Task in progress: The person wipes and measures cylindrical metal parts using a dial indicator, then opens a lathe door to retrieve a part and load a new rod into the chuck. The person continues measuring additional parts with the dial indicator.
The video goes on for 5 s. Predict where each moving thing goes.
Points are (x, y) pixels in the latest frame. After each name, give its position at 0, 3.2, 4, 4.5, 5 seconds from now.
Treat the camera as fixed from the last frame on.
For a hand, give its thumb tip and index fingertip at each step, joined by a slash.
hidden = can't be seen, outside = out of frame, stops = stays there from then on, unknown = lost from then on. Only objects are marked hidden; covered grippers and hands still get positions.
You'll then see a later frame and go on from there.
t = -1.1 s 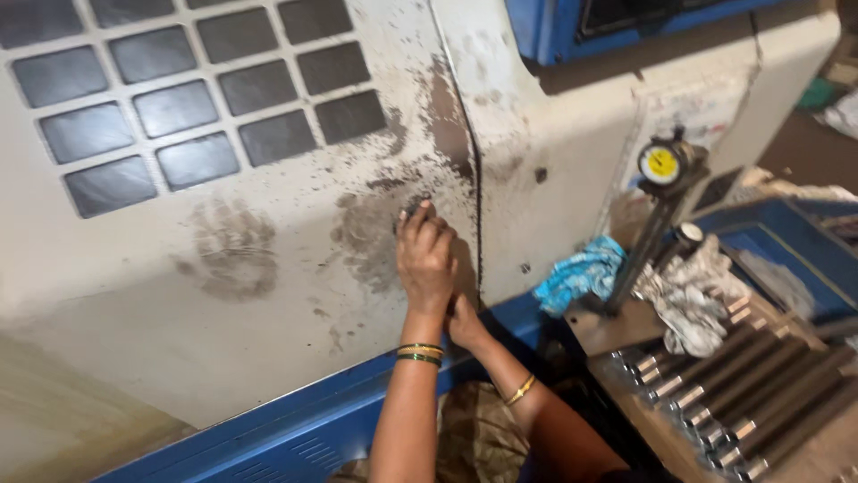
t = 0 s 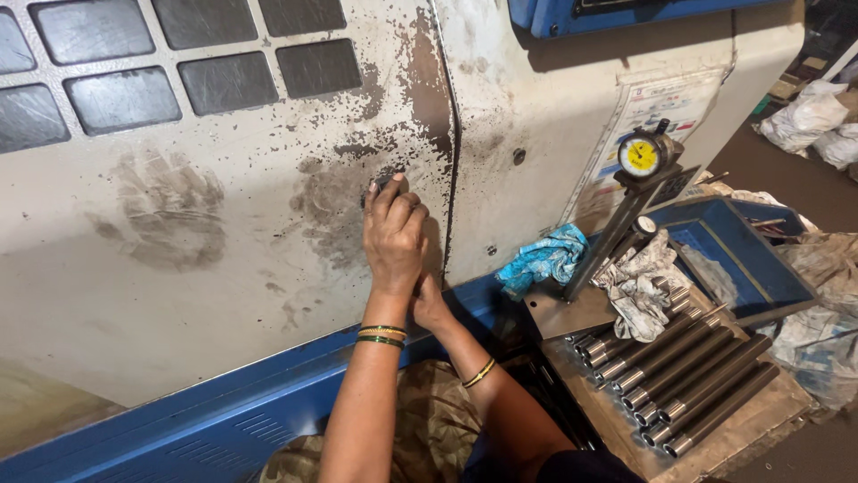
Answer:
white sliding lathe door with handle: (235, 181) (225, 204) (237, 196) stops
right hand: (395, 286)/(392, 264) (756, 393)/(791, 421) (406, 306)/(428, 256) (390, 280)/(400, 246) (391, 281)/(397, 249)

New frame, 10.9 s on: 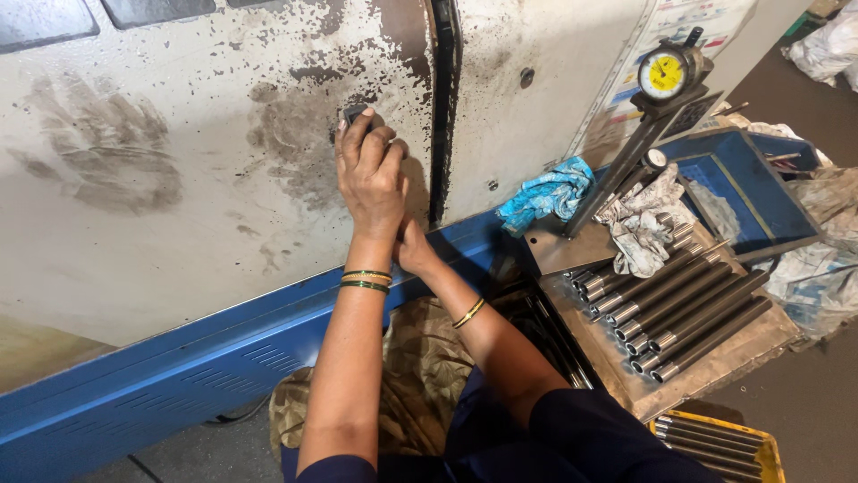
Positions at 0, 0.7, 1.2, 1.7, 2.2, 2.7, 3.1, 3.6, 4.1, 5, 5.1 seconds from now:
left hand: (395, 157)/(399, 149) (394, 156)/(398, 149) (395, 155)/(399, 148) (396, 157)/(399, 149) (399, 156)/(400, 151) (394, 158)/(396, 151) (387, 178)/(356, 145) (335, 152)/(382, 171) (367, 177)/(389, 174) stops
right hand: (378, 233)/(376, 212) (378, 235)/(375, 215) (378, 234)/(375, 215) (378, 233)/(377, 215) (379, 237)/(377, 216) (374, 237)/(371, 216) (366, 234)/(365, 213) (369, 227)/(371, 193) (376, 234)/(375, 203) stops

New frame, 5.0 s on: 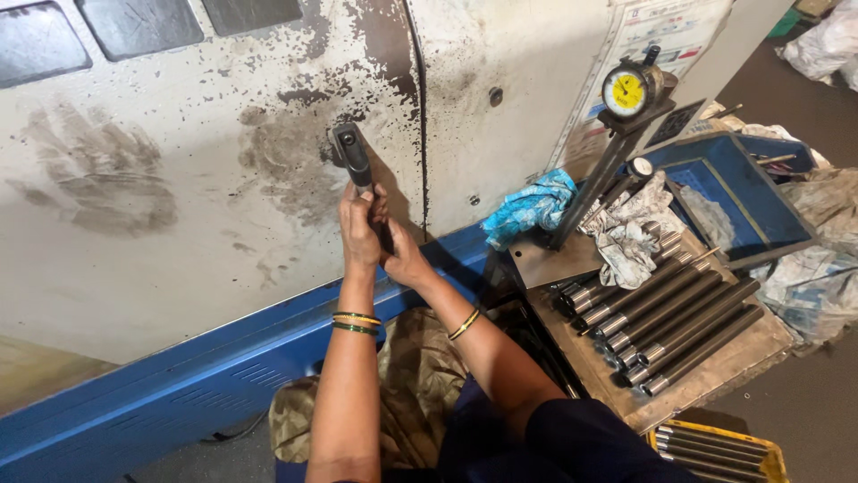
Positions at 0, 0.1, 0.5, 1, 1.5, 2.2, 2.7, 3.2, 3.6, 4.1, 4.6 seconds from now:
white sliding lathe door with handle: (190, 158) (189, 159) (190, 156) (192, 155) (195, 154) (183, 168) (210, 182) (233, 179) (230, 190) (197, 159) (179, 161)
left hand: (366, 193)/(380, 192) (366, 193)/(380, 192) (362, 185)/(380, 189) (366, 190)/(379, 189) (379, 185)/(380, 192) (329, 193)/(326, 194) (288, 201)/(285, 202) (257, 218)/(249, 209) (241, 243)/(243, 243) (263, 240)/(238, 238) (269, 256)/(255, 255)
right hand: (373, 248)/(369, 218) (374, 247)/(370, 218) (370, 244)/(367, 214) (366, 240)/(366, 208) (385, 260)/(390, 227) (412, 320)/(407, 308) (455, 301)/(447, 291) (485, 287)/(477, 273) (504, 285)/(499, 276) (443, 197)/(438, 169) (380, 86)/(381, 33)

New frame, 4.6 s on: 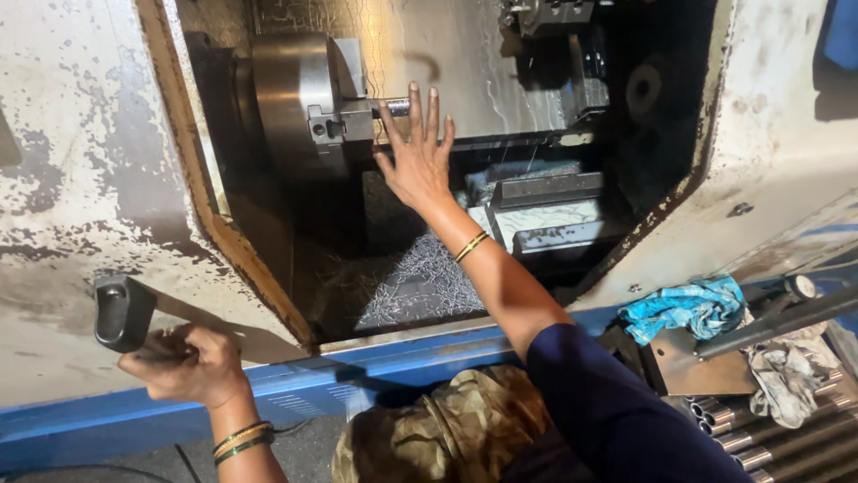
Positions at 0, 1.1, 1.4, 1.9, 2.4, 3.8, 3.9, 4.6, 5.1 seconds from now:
white sliding lathe door with handle: (87, 215) (87, 211) (83, 212) (87, 216) (90, 211) (141, 245) (146, 248) (164, 275) (157, 273)
steel tube with machined end: (389, 107) (389, 107) (392, 108) (403, 105) (422, 103) (563, 204) (566, 208) (584, 205) (524, 207)
left hand: (176, 338)/(154, 340) (179, 340)/(150, 345) (179, 340)/(151, 347) (181, 341)/(154, 349) (183, 340)/(154, 350) (178, 333)/(141, 331) (175, 332)/(134, 329) (166, 338)/(99, 349) (161, 347)/(98, 360)
right hand: (376, 154)/(384, 100) (402, 155)/(421, 122) (389, 106)/(384, 115) (407, 103)/(402, 100) (436, 95)/(429, 107) (526, 196)/(549, 178) (529, 200)/(552, 183) (545, 192)/(569, 169) (487, 204)/(500, 182)

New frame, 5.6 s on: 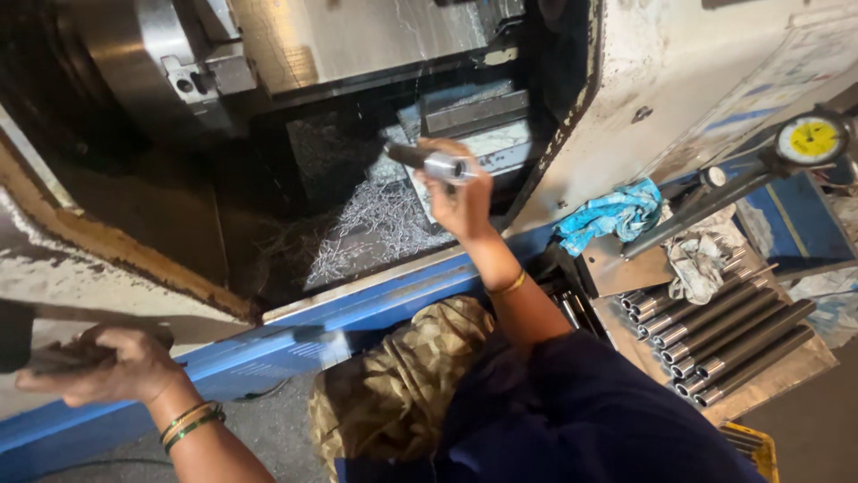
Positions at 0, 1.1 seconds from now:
steel tube with machined end: (426, 161) (423, 208)
left hand: (97, 346)/(18, 362) (95, 332)/(23, 345)
right hand: (420, 169)/(424, 147) (420, 211)/(419, 188)

